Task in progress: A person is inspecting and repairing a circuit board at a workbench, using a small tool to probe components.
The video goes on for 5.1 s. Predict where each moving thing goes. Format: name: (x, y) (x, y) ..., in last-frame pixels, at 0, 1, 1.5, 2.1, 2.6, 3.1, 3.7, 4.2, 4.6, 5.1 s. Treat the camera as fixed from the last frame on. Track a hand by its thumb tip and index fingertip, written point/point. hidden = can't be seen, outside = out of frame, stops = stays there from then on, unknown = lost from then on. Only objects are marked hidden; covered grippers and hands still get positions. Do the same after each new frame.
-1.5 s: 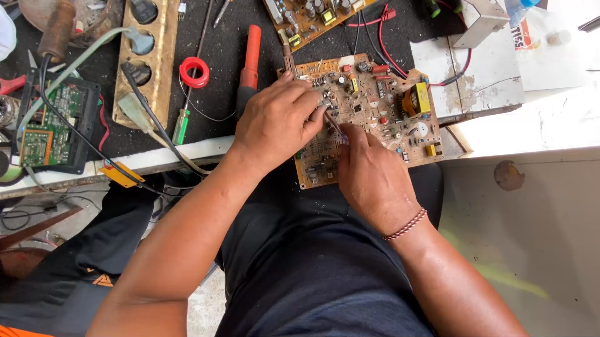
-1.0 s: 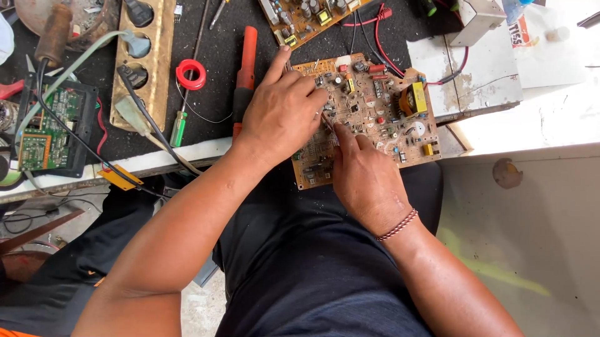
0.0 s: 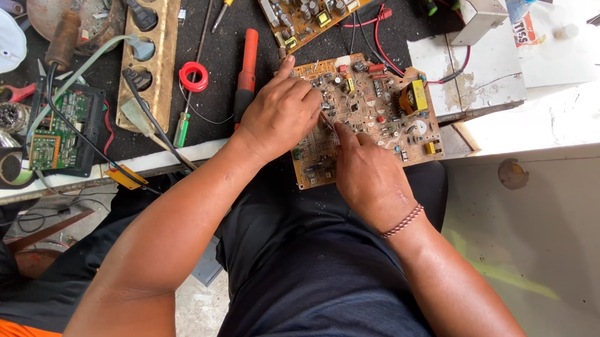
purple-handled tester screwdriver: (331, 128) (341, 94) (341, 91) (342, 88) (372, 114) (368, 136) (368, 141) (397, 129) (362, 134) (405, 137)
grey rectangular IC chip: hidden (321, 118) (322, 113) (315, 119) (316, 129) (320, 142) (327, 148) (323, 149) (329, 156) (326, 146)
left hand: (316, 99)/(310, 104) (317, 125)/(314, 107) (317, 112)/(311, 112) (316, 116)/(316, 110) (326, 131)/(323, 118) (333, 152)/(332, 127) (332, 163)/(328, 132) (326, 158)/(326, 122) (335, 172)/(321, 110) (328, 151)/(323, 121)
right hand: (340, 150)/(338, 124) (343, 108)/(340, 75) (342, 105)/(339, 74) (344, 104)/(341, 66) (343, 138)/(340, 111) (338, 145)/(338, 142) (339, 146)/(340, 144) (354, 145)/(359, 130) (338, 146)/(339, 137) (359, 147)/(373, 118)

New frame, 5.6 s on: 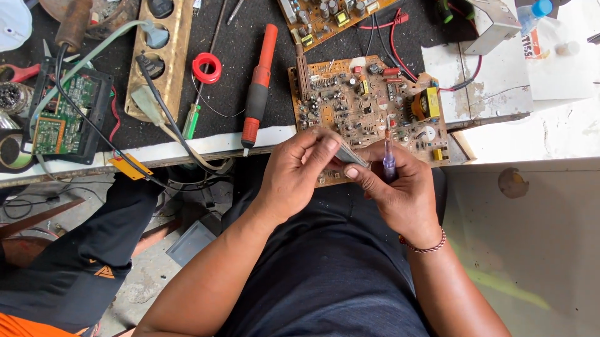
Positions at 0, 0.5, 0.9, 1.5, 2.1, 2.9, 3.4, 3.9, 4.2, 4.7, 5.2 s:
purple-handled tester screwdriver: (388, 157) (397, 145) (397, 142) (411, 143) (377, 172) (403, 169) (399, 176) (382, 182) (382, 185) (390, 198) (379, 206)
grey rectangular IC chip: (348, 154) (347, 154) (354, 162) (336, 145) (339, 149) (354, 160) (358, 167) (349, 170) (352, 176) (349, 173) (342, 168)
left hand: (336, 141)/(342, 142) (344, 163)/(341, 144) (344, 157)/(349, 147) (330, 148)/(327, 134) (333, 158)/(331, 145) (341, 167)/(346, 153) (351, 170)/(359, 137) (341, 172)/(353, 146) (345, 173)/(364, 153) (342, 170)/(362, 152) (334, 167)/(352, 146)
right hand: (347, 170)/(356, 154) (362, 165)/(362, 165) (368, 161)/(365, 174) (400, 172)/(392, 151) (382, 201)/(384, 168) (398, 189)/(397, 171) (366, 190)/(373, 180) (387, 198)/(384, 173) (384, 200)/(384, 175) (388, 205)/(383, 189) (393, 222)/(389, 211)

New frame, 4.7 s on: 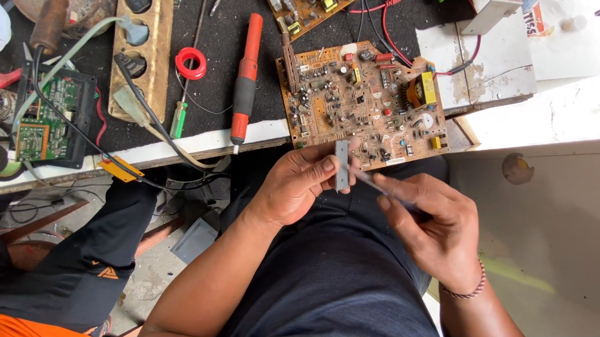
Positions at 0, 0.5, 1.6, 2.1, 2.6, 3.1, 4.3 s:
purple-handled tester screwdriver: (384, 191) (373, 200) (413, 175) (401, 180) (410, 169) (407, 183) (421, 177)
grey rectangular IC chip: (342, 166) (335, 160) (338, 157) (364, 180) (364, 181) (353, 184) (363, 180)
left hand: (333, 163)/(356, 143) (326, 160)/(345, 137) (330, 168)/(337, 138) (352, 186)/(351, 164) (332, 170)/(332, 173) (348, 182)/(350, 160) (339, 186)/(348, 165)
right hand: (382, 198)/(377, 182) (388, 215)/(383, 205) (421, 193)/(415, 172) (370, 194)/(382, 187) (374, 187)/(376, 176) (364, 196)/(374, 186) (379, 194)/(389, 167)

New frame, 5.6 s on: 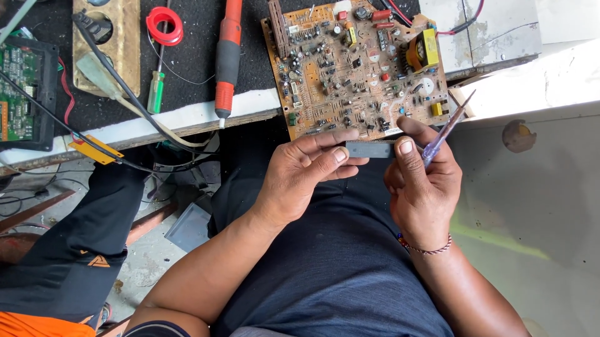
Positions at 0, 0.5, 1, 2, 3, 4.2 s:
purple-handled tester screwdriver: (441, 139) (439, 139) (423, 141) (431, 147) (430, 153) (432, 156)
grey rectangular IC chip: (369, 150) (368, 149) (367, 151) (358, 148) (352, 147) (351, 155)
left hand: (346, 153)/(354, 132) (345, 152)/(351, 130) (352, 162)/(354, 141) (344, 149)/(340, 132) (345, 153)/(344, 116) (345, 153)/(348, 115)
right hand: (405, 140)/(404, 120) (403, 141)/(400, 123) (387, 146)/(391, 130) (381, 159)/(391, 142) (366, 172)/(384, 145) (373, 167)/(382, 150)

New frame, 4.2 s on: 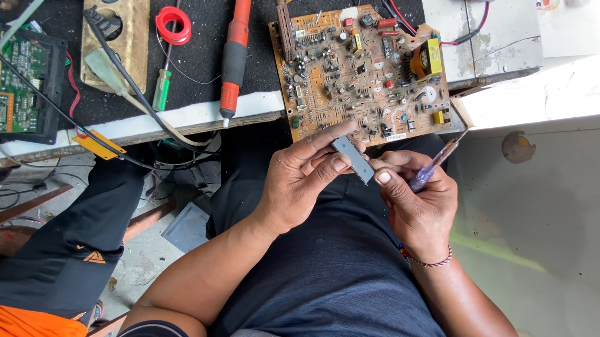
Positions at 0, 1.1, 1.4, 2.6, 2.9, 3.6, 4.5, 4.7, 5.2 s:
purple-handled tester screwdriver: (434, 164) (436, 163) (439, 155) (438, 172) (437, 176) (431, 158) (437, 168) (433, 164) (416, 167)
grey rectangular IC chip: (353, 159) (355, 160) (354, 146) (371, 167) (369, 169) (374, 171) (356, 160) stops
left hand: (349, 157)/(352, 120) (353, 158)/(358, 122) (340, 153)/(340, 118) (353, 166)/(368, 164) (351, 166)/(364, 166) (361, 173)/(375, 176) (361, 168)/(361, 139) (339, 146)/(360, 133) (348, 152)/(360, 138)
right hand: (375, 172)/(385, 156) (372, 174)/(383, 159) (382, 168)/(394, 148) (381, 176)/(390, 159) (378, 180)/(386, 163) (393, 174)/(386, 155) (368, 177)/(387, 157) (372, 171)/(388, 152) (364, 169)/(378, 151)

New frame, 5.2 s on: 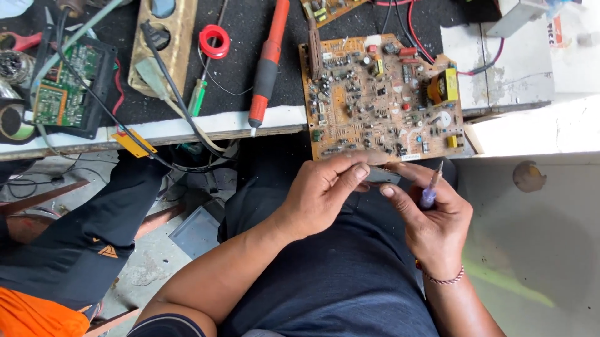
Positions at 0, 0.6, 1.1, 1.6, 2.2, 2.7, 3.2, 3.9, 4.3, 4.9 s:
purple-handled tester screwdriver: (432, 185) (417, 168) (488, 37) outside outside outside outside (473, 165) (414, 191) (374, 219)
grey rectangular IC chip: (379, 175) (366, 166) (403, 43) outside outside outside hidden hidden hidden hidden
left hand: (370, 166)/(381, 154) (349, 154)/(353, 144) (326, 107)/(333, 94) (316, 103)/(325, 89) (321, 109)/(327, 93) (321, 110)/(327, 91) (317, 111)/(325, 97) (317, 120)/(318, 122) (319, 113)/(320, 119) (325, 111)/(330, 111)
right hand: (381, 184)/(396, 167) (377, 182)/(385, 168) (424, 60)/(442, 43) outside outside outside outside (443, 164)/(444, 171) (387, 190)/(393, 200) (360, 222)/(356, 220)

